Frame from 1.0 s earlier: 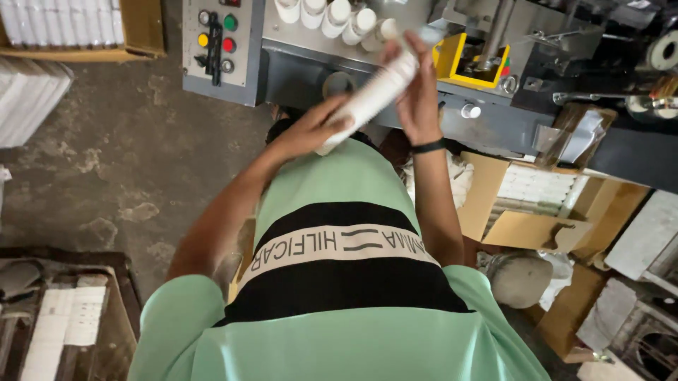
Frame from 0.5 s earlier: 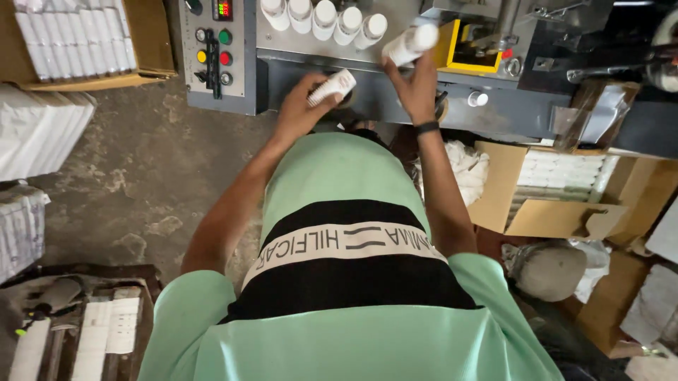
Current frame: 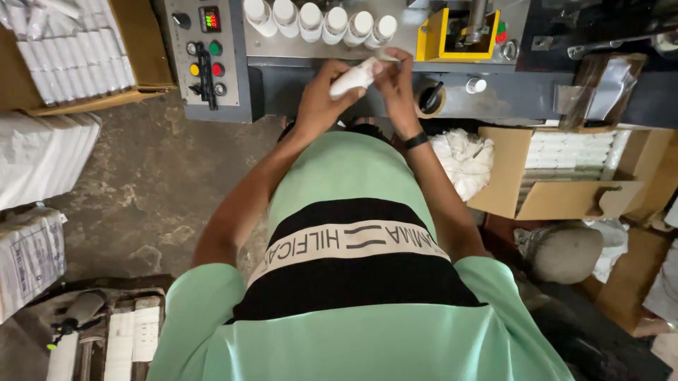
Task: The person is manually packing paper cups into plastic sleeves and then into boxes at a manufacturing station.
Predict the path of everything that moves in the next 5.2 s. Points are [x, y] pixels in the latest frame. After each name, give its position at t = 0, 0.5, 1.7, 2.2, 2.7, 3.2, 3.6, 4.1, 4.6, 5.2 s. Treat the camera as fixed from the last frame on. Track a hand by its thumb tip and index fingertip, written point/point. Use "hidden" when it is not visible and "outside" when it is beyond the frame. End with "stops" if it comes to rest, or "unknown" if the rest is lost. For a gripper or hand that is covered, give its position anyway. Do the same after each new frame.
clear plastic sleeve: hidden hidden hidden [576, 118] [515, 118] [450, 87] [424, 100] [433, 111] [447, 105] [468, 108]
left hand: [360, 90]/[347, 71] [356, 81]/[340, 63] [436, 155]/[427, 138] [476, 145]/[471, 125] [515, 126]/[517, 119] [391, 98]/[392, 100] [367, 97]/[365, 100] [409, 120]/[403, 120] [406, 125]/[399, 121] [416, 124]/[409, 118]
right hand: [377, 64]/[392, 48] [386, 53]/[403, 18] [489, 109]/[506, 95] [558, 112]/[555, 111] [569, 117]/[561, 111] [453, 83]/[465, 71] [475, 119]/[468, 119] [437, 116]/[454, 108] [442, 117]/[454, 94] [471, 113]/[475, 110]

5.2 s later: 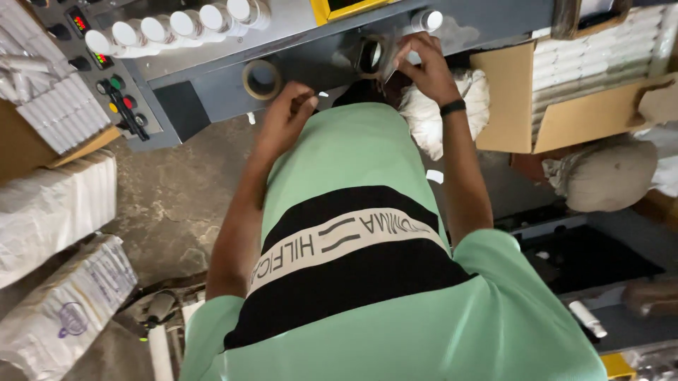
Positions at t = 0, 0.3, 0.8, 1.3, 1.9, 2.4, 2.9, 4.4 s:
clear plastic sleeve: [396, 55] [354, 48] [322, 9] [214, 96] [244, 92] outside [267, 120] [206, 116]
left hand: [316, 101]/[311, 95] [360, 92]/[332, 37] [274, 72]/[278, 64] [133, 110]/[146, 125] [231, 108]/[232, 110] [242, 49]/[239, 31] [257, 101]/[253, 87] [201, 139]/[200, 141]
right hand: [397, 61]/[402, 56] [372, 65]/[382, 57] outside [277, 91]/[293, 87] [263, 124]/[265, 118] outside [236, 153]/[233, 147] [215, 143]/[212, 119]

